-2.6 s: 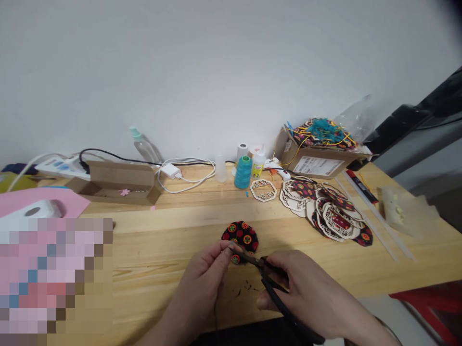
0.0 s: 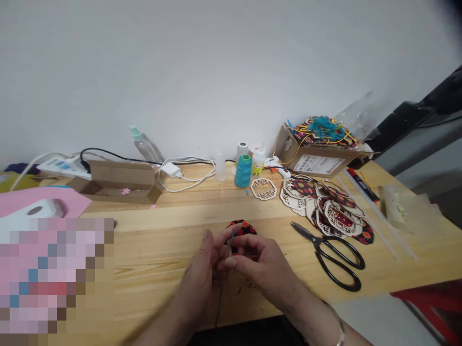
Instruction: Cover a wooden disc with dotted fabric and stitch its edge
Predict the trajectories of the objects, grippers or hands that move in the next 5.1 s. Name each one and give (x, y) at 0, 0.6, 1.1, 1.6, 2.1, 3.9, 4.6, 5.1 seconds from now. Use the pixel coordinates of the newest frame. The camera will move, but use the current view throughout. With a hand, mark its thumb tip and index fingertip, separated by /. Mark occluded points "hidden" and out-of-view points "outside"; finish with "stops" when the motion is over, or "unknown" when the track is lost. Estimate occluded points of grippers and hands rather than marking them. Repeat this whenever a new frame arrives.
length of teal thread: (230, 246) (228, 240) (222, 238) (216, 231) (217, 226) (217, 230) (233, 238) (233, 239)
left hand: (212, 226)/(239, 228) (227, 236)/(238, 236) (227, 240)/(231, 247) (219, 237)/(223, 239) (218, 232)/(225, 235) (221, 235)/(228, 237) (236, 243)/(243, 237) (236, 243)/(243, 235)
right hand: (224, 262)/(224, 252) (233, 237)/(231, 242) (246, 229)/(244, 234) (246, 237)/(244, 242) (252, 223)/(252, 230) (275, 201)/(274, 204) (232, 248)/(234, 255) (231, 250)/(233, 260)

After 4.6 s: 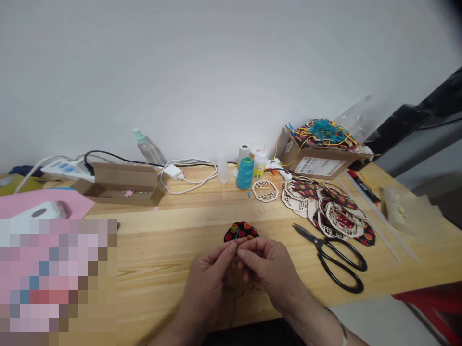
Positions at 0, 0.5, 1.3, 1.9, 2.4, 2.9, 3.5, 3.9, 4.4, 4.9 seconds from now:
length of teal thread: (236, 239) (237, 241) (237, 241) (235, 240) (234, 239) (242, 249) (260, 224) (239, 259) (237, 267) (234, 272)
left hand: (239, 245)/(246, 239) (239, 245)/(246, 237) (242, 247)/(242, 240) (239, 243)/(242, 241) (235, 243)/(242, 246) (245, 251)/(250, 262) (219, 236)/(220, 217) (239, 253)/(256, 274) (241, 255)/(245, 264) (242, 250)/(242, 256)
right hand: (236, 250)/(238, 257) (235, 252)/(236, 261) (232, 255)/(228, 258) (231, 256)/(221, 256) (251, 244)/(242, 241) (241, 247)/(245, 252) (296, 214)/(294, 223) (255, 265)/(255, 278) (235, 340)/outside unknown

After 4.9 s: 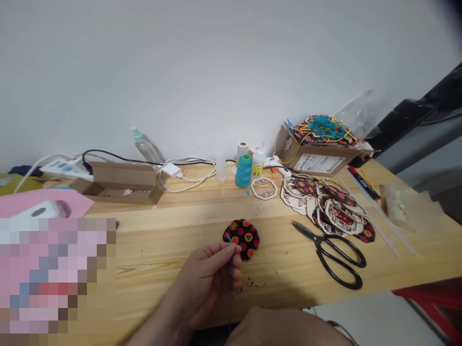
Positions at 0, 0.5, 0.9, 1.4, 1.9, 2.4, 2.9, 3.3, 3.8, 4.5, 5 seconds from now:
black scissors: (328, 251) (328, 251) (328, 251) (328, 251) (316, 238) (322, 247) (309, 282) (283, 290) (279, 287) (276, 285) (311, 261)
length of teal thread: (232, 269) (227, 303) (237, 248) (239, 248) (231, 305) (234, 306) (235, 307) (234, 307) (235, 308) (235, 308) (233, 302)
left hand: (239, 247)/(240, 253) (238, 248)/(239, 257) (241, 252)/(242, 267) (242, 251)/(244, 264) (237, 248)/(239, 255) (237, 248)/(240, 253) (239, 246)/(241, 254) (237, 247)/(239, 256) (243, 253)/(247, 265) (239, 252)/(243, 262) (226, 239)/(232, 245)

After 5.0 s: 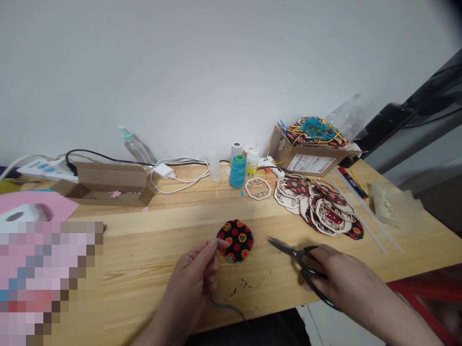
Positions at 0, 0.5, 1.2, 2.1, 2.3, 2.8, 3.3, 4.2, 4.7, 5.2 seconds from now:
black scissors: (303, 260) (313, 256) stops
length of teal thread: (225, 305) (226, 305) (232, 308) (225, 306) (225, 305) (228, 305) (224, 240) (226, 244) (237, 252) (249, 239)
left hand: (219, 240)/(225, 246) (208, 235)/(233, 237) (230, 251)/(241, 248) (221, 247)/(223, 257) (221, 249)/(223, 257) (227, 248)/(233, 254) (226, 247)/(233, 245) (228, 250)/(234, 244) (236, 258)/(243, 255) (237, 252)/(250, 251)
right hand: (312, 275)/(312, 273) (276, 255)/(268, 250) (236, 253)/(237, 260) (241, 248)/(235, 248) (239, 245)/(237, 249) (243, 237)/(242, 246) (236, 256)/(233, 265) (237, 257)/(231, 263) (234, 257)/(232, 250) (267, 226)/(272, 234)

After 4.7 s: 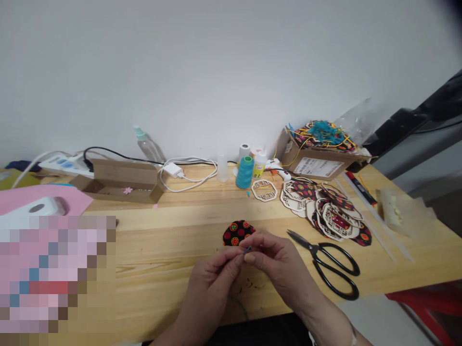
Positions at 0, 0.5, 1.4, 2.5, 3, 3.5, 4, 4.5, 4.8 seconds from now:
length of teal thread: (245, 251) (259, 238) (242, 260) (231, 207) (231, 214) (230, 235) (247, 255) (242, 256) (246, 252)
left hand: (244, 257)/(251, 254) (246, 251)/(258, 250) (246, 246)/(251, 254) (235, 220)/(238, 229) (234, 219)/(240, 229) (233, 241)/(236, 251) (251, 257)/(261, 257) (244, 259)/(249, 258) (246, 258)/(254, 257)
right hand: (243, 256)/(241, 248) (278, 226)/(282, 235) (255, 291)/(252, 307) (270, 138)/(252, 153) (339, 59)/(297, 94) (313, 210)/(313, 207) (242, 263)/(233, 254) (285, 219)/(286, 206) (249, 262)/(236, 270)

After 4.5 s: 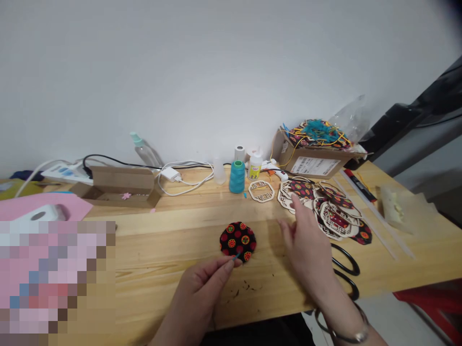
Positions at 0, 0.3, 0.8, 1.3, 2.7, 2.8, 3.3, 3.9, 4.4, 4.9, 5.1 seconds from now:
black scissors: (342, 266) (342, 266) (342, 266) (342, 266) (342, 266) (342, 266) (342, 266) (318, 255) (296, 273) (272, 289) (269, 283)
length of teal thread: (236, 258) (240, 254) (248, 250) (244, 258) (236, 247) (235, 247) (230, 244) (232, 246) (234, 249) (233, 253) (235, 257)
left hand: (238, 261)/(244, 260) (240, 260)/(248, 258) (241, 271)/(251, 285) (232, 283)/(243, 276) (240, 253)/(238, 266) (239, 252)/(238, 264) (232, 247)/(234, 260) (233, 248)/(236, 255) (233, 250)/(238, 257) (232, 255)/(236, 259) (238, 258)/(245, 259)
right hand: (280, 219)/(281, 207) (243, 264)/(231, 272) (241, 250)/(241, 259) (249, 239)/(250, 245) (260, 233)/(249, 225) (272, 219)/(257, 201) (307, 289)/(306, 311) (334, 266)/(325, 250) (295, 290)/(296, 280) (268, 327)/(279, 316) (262, 317)/(275, 311)

